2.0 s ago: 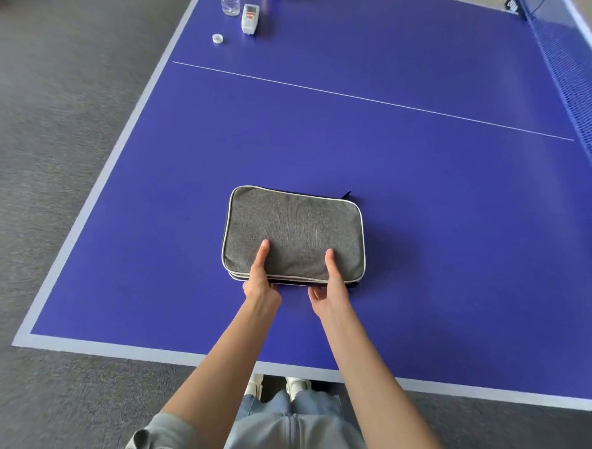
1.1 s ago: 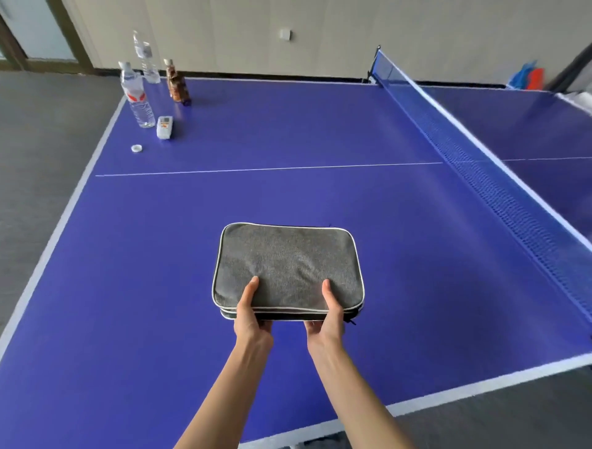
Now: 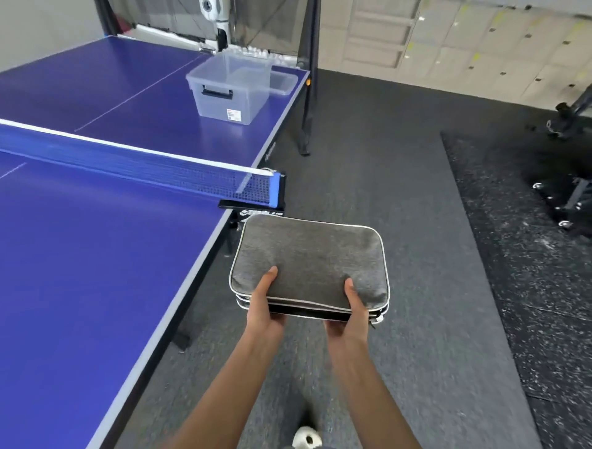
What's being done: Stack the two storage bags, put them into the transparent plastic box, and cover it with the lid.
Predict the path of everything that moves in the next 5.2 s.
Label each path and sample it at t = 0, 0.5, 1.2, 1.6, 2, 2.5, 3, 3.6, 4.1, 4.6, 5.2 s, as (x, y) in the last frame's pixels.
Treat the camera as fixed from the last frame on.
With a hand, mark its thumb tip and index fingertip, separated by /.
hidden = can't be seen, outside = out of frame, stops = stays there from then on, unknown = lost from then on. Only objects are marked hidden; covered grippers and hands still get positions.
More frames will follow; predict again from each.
stack of two gray storage bags: (310, 266) (364, 183) (356, 106) (336, 76) (300, 55) (260, 38) (235, 57) (228, 78) (228, 79) (228, 86) (227, 81)
left hand: (284, 271)/(284, 272) (345, 186)/(342, 192) (345, 109)/(344, 113) (328, 80)/(326, 86) (294, 56)/(290, 67) (256, 43)/(253, 48) (235, 59)/(234, 64) (232, 85)/(230, 86) (243, 81)/(246, 90) (245, 101)/(225, 85) (241, 84)/(221, 83)
right hand: (338, 281)/(345, 287) (384, 196)/(385, 209) (370, 112)/(371, 123) (350, 80)/(348, 87) (314, 58)/(313, 64) (273, 38)/(271, 44) (243, 55)/(240, 62) (237, 79)/(240, 87) (241, 78)/(243, 88) (252, 96)/(228, 78) (249, 92)/(226, 79)

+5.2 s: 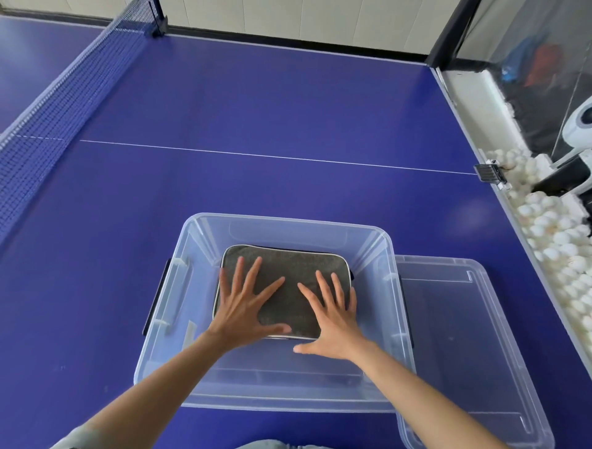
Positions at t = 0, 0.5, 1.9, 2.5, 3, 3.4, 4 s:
transparent plastic lid: (462, 350) (462, 350) (450, 347) (473, 334) (488, 268) (370, 291) (312, 310)
left hand: (290, 327)/(282, 276) (283, 310)/(272, 275) (422, 349)/(403, 314) (424, 328)/(418, 286) (421, 283)/(408, 256) (324, 364)/(306, 351) (283, 392)/(244, 406)
right hand: (298, 350)/(298, 283) (300, 339)/(295, 281) (489, 336)/(491, 315) (527, 329)/(525, 311) (534, 224)/(526, 202) (380, 193)/(359, 177) (289, 218)/(269, 207)

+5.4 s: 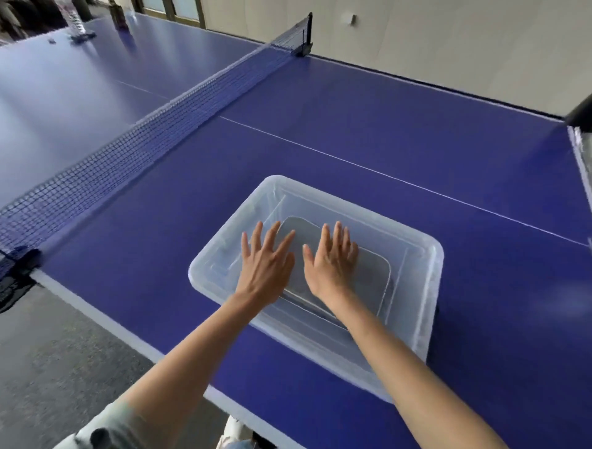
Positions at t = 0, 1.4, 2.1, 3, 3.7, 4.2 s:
transparent plastic lid: (324, 278) (311, 265) stops
left hand: (292, 251)/(292, 229) (240, 214)/(229, 220) (238, 212)/(230, 219) (340, 261)/(345, 233) stops
right hand: (309, 244)/(330, 223) (287, 248)/(314, 234) (285, 248)/(314, 232) (418, 289)/(419, 306) (426, 295)/(446, 298) (428, 299)/(440, 299)

